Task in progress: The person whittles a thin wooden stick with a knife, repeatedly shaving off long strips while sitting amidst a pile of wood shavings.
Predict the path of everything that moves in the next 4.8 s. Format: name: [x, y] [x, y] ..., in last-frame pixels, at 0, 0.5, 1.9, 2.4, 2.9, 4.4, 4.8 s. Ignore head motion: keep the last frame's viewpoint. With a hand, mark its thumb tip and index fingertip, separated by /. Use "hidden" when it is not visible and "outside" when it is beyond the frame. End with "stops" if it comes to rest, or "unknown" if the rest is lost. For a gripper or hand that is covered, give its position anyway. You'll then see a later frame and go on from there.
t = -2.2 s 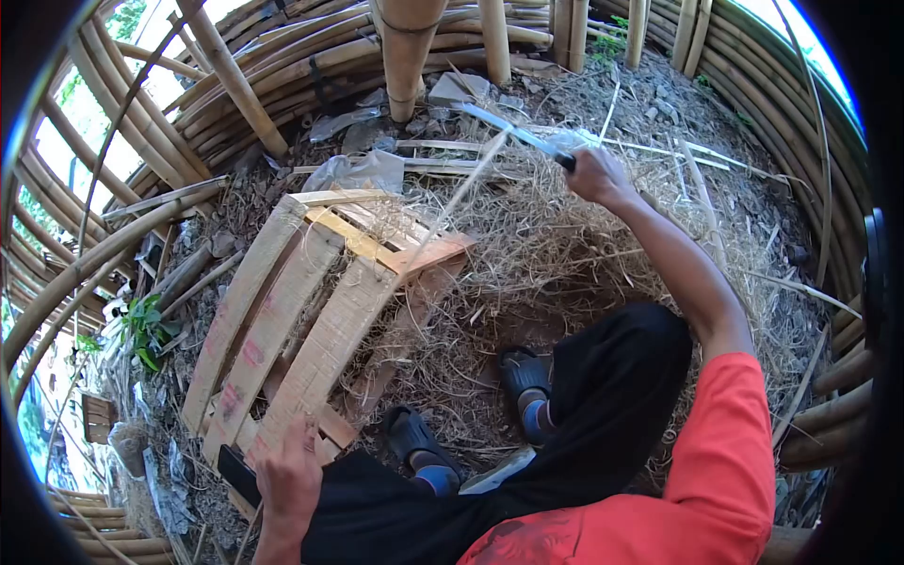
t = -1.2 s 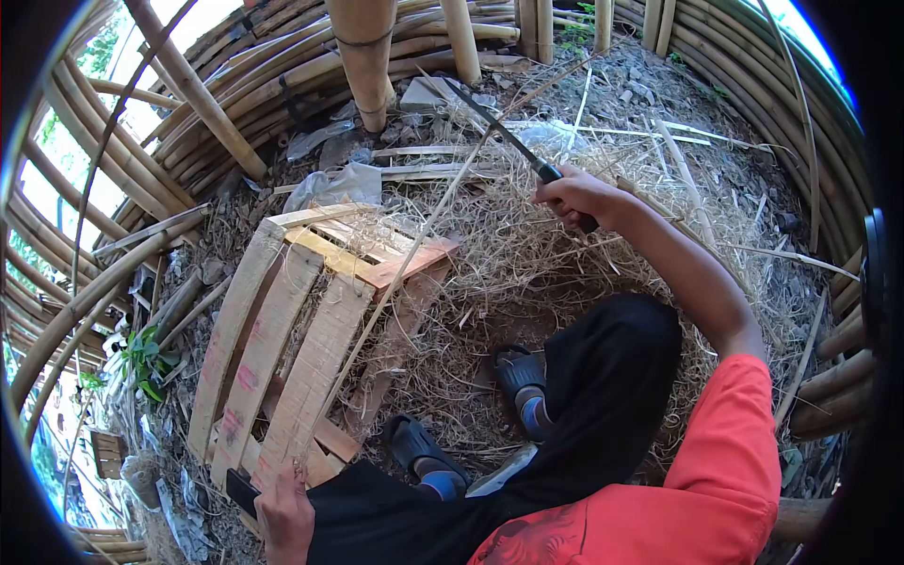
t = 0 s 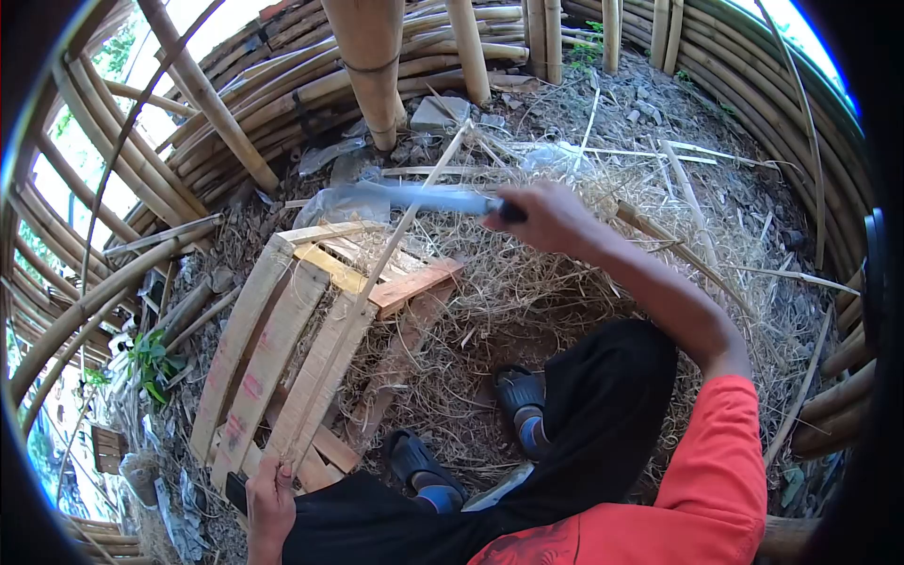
long knife with black handle: [445, 201] [359, 343] [531, 114] [432, 321] [539, 142] [364, 416] [373, 332]
long thin bamboo stick: [367, 292] [372, 292] [394, 340] [437, 341] [434, 328] [397, 443] [432, 432]
left hand: [288, 468]/[285, 468] [321, 491]/[328, 501] [397, 533]/[406, 535] [409, 531]/[411, 530] [410, 533]/[413, 533] outside outside
right hand: [487, 222]/[508, 215] [449, 313]/[446, 298] [565, 148]/[579, 145] [499, 288]/[501, 279] [543, 163]/[553, 170] [422, 381]/[415, 369] [437, 322]/[436, 316]

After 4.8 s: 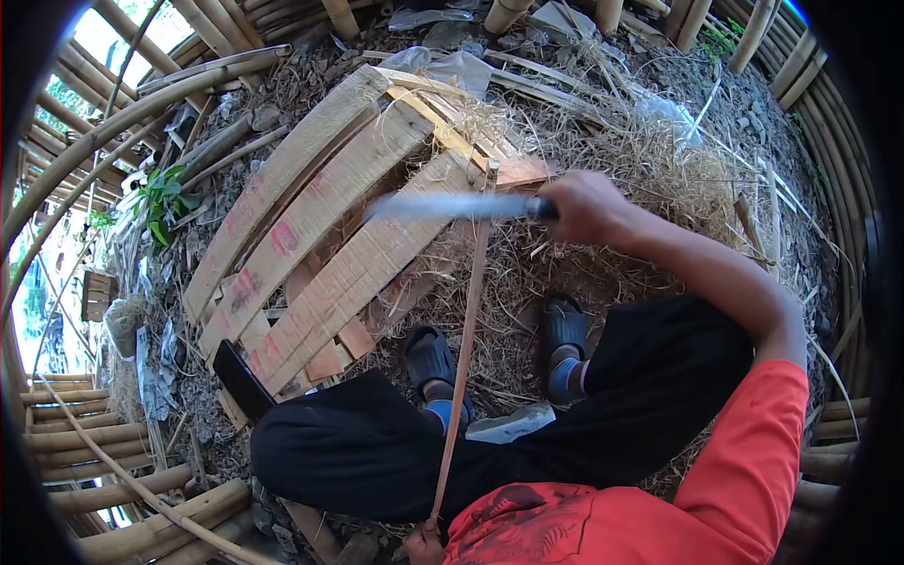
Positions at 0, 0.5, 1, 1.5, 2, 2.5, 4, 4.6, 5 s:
long knife with black handle: [469, 208] [521, 174] [473, 172] [415, 364] [431, 236] [425, 223] [477, 82] [448, 325] [504, 188]
long thin bamboo stick: [468, 339] [477, 343] [430, 351] [425, 384] [443, 373] [445, 357] [465, 395] [475, 332] [492, 340]
left hand: [427, 519]/[432, 531] [430, 517]/[431, 530] [428, 535]/[435, 547] [442, 541]/[452, 548] [439, 535]/[448, 545] [433, 536]/[442, 541] [437, 438]/[421, 404] [468, 336]/[482, 371] [487, 328]/[499, 361]
right hand: [552, 224]/[553, 216] [590, 196]/[595, 200] [531, 202]/[549, 200] [488, 309]/[486, 299] [510, 231]/[512, 222] [491, 250]/[513, 222] [503, 157]/[508, 174] [551, 279]/[556, 267] [579, 193]/[585, 191]

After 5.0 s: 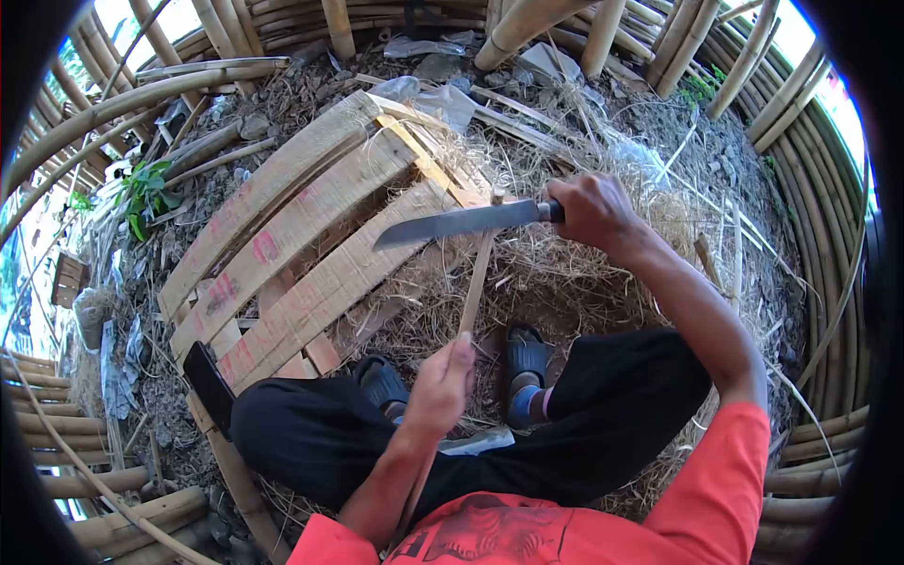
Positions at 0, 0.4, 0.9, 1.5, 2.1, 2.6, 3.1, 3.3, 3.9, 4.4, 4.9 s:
long knife with black handle: [477, 220] [466, 231] [471, 185] [484, 191] [480, 174] [485, 178] [450, 306] [581, 102] [558, 170] [536, 187] [536, 165]
long thin bamboo stick: [458, 356] [455, 344] [458, 342] [470, 342] [472, 334] [482, 330] [464, 336] [486, 332] [465, 342] [469, 357] [480, 368]
left hand: [453, 344]/[463, 376] [458, 336]/[464, 368] [462, 340]/[468, 370] [472, 340]/[476, 371] [477, 338]/[483, 362] [486, 340]/[488, 368] [467, 346]/[471, 370] [478, 365]/[480, 384] [480, 352]/[481, 370] [399, 329]/[467, 320] [377, 345]/[457, 306]
right hand: [544, 228]/[550, 227] [551, 234]/[553, 232] [531, 237]/[557, 244] [546, 218]/[562, 223] [553, 207]/[566, 213] [565, 182]/[574, 190] [531, 267]/[540, 263] [612, 149]/[623, 158] [582, 201]/[592, 205] [553, 218]/[569, 217] [535, 218]/[526, 218]

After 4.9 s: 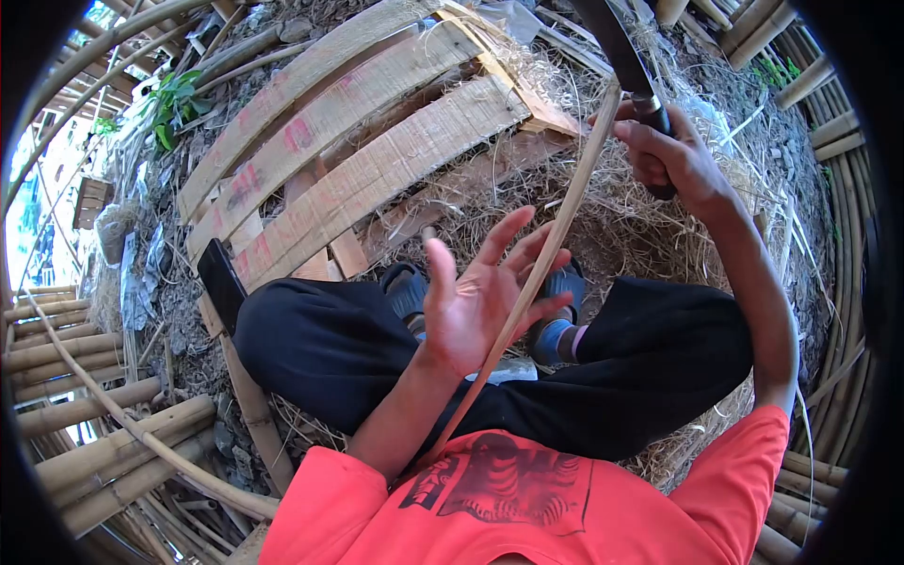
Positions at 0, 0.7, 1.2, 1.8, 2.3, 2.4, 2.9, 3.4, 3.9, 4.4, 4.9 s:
long knife with black handle: [629, 71] [625, 60] [508, 209] [516, 234] [538, 210] [590, 87] [577, 70] [643, 51] [533, 188] [533, 128] [663, 68]
long thin bamboo stick: [533, 287] [537, 267] [506, 234] [523, 236] [532, 227] [523, 250] [526, 228] [544, 230] [519, 230] [522, 227] [529, 226]
left hand: [419, 240]/[519, 208] [493, 259]/[511, 250] [479, 272]/[496, 302] [497, 272]/[503, 308] [507, 278]/[511, 312] [504, 283]/[507, 314] [508, 270]/[508, 306] [517, 278]/[518, 312] [492, 266]/[512, 293] [499, 279]/[507, 306] [503, 281]/[508, 310]
right hand: [622, 126]/[608, 127] [605, 108]/[615, 131] [606, 205]/[610, 192] [602, 200]/[609, 199] [625, 168]/[633, 171] [639, 123]/[649, 139] [638, 115]/[641, 120] [660, 87]/[667, 103] [627, 175]/[630, 165] [616, 137]/[624, 144] [674, 101]/[681, 108]

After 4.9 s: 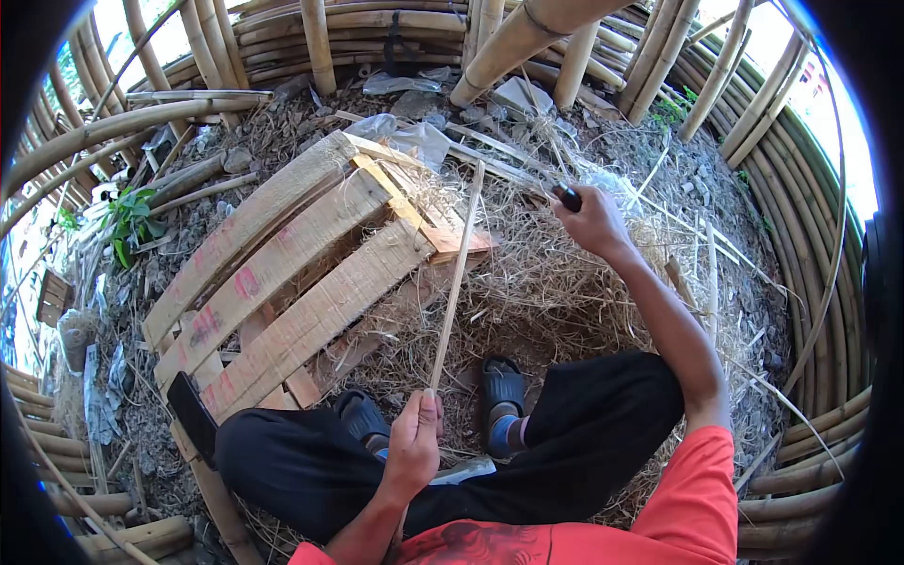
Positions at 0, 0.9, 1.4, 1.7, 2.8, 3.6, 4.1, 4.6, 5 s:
long knife with black handle: [544, 175] [475, 209] [569, 178] [454, 296] [451, 292] [480, 233] [523, 170] [510, 154] [544, 160]
long thin bamboo stick: [442, 350] [442, 361] [447, 359] [450, 353] [450, 347] [450, 355] [449, 358] [468, 340] [467, 346]
left hand: [428, 398]/[439, 419] [438, 399]/[446, 408] [445, 398]/[447, 407] [447, 398]/[447, 406] [445, 401]/[438, 400] [446, 405]/[440, 403] [440, 396]/[445, 403] [457, 408]/[453, 404] [449, 414]/[456, 426]
right hand: [557, 203]/[566, 205] [539, 236]/[542, 240] [577, 211]/[584, 217] [526, 276]/[538, 271] [527, 265]/[530, 261] [540, 240]/[544, 244] [533, 222]/[552, 243] [491, 210]/[512, 226] [521, 204]/[521, 216]

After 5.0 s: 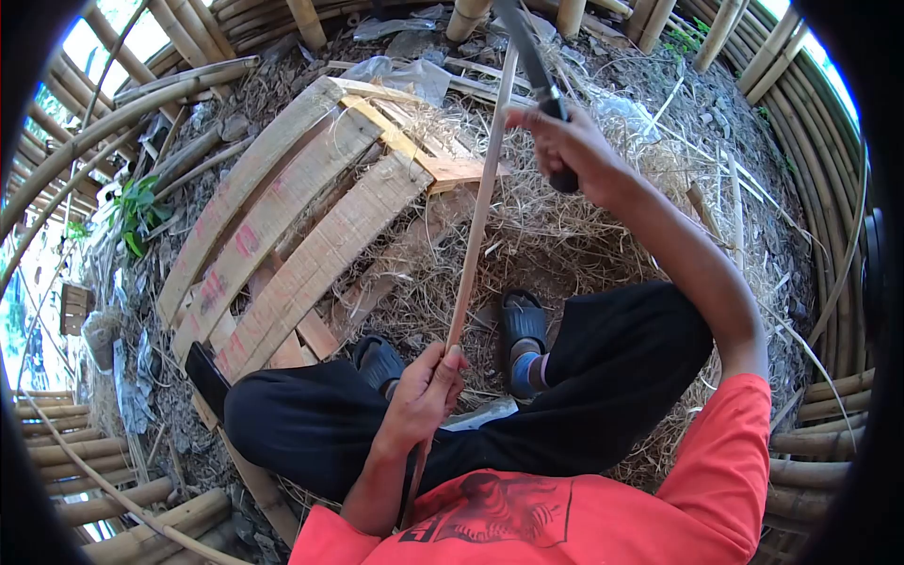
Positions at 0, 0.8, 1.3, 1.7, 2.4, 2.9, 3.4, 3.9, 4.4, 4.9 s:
long knife with black handle: [535, 68] [521, 73] [445, 117] [413, 137] [370, 301] [440, 97] [509, 101] [359, 296] [392, 229] [582, 68]
long thin bamboo stick: [468, 275] [469, 298] [447, 292] [434, 280] [395, 256] [403, 259] [376, 256] [392, 231] [397, 244] [424, 222]
left hand: [453, 353]/[463, 366] [450, 412]/[457, 412] [436, 369]/[455, 344] [425, 355]/[445, 335] [388, 349]/[406, 384] [400, 361]/[412, 392] [372, 348]/[392, 374] [381, 347]/[399, 382] [393, 343]/[408, 380] [399, 361]/[411, 395]
right hand: [513, 116]/[518, 131] [502, 104]/[503, 122] [433, 180]/[459, 185] [422, 207]/[445, 213] [463, 278]/[460, 255] [512, 133]/[514, 134] [519, 152]/[537, 172] [466, 262]/[459, 243] [491, 208]/[488, 201] [580, 101]/[593, 120]

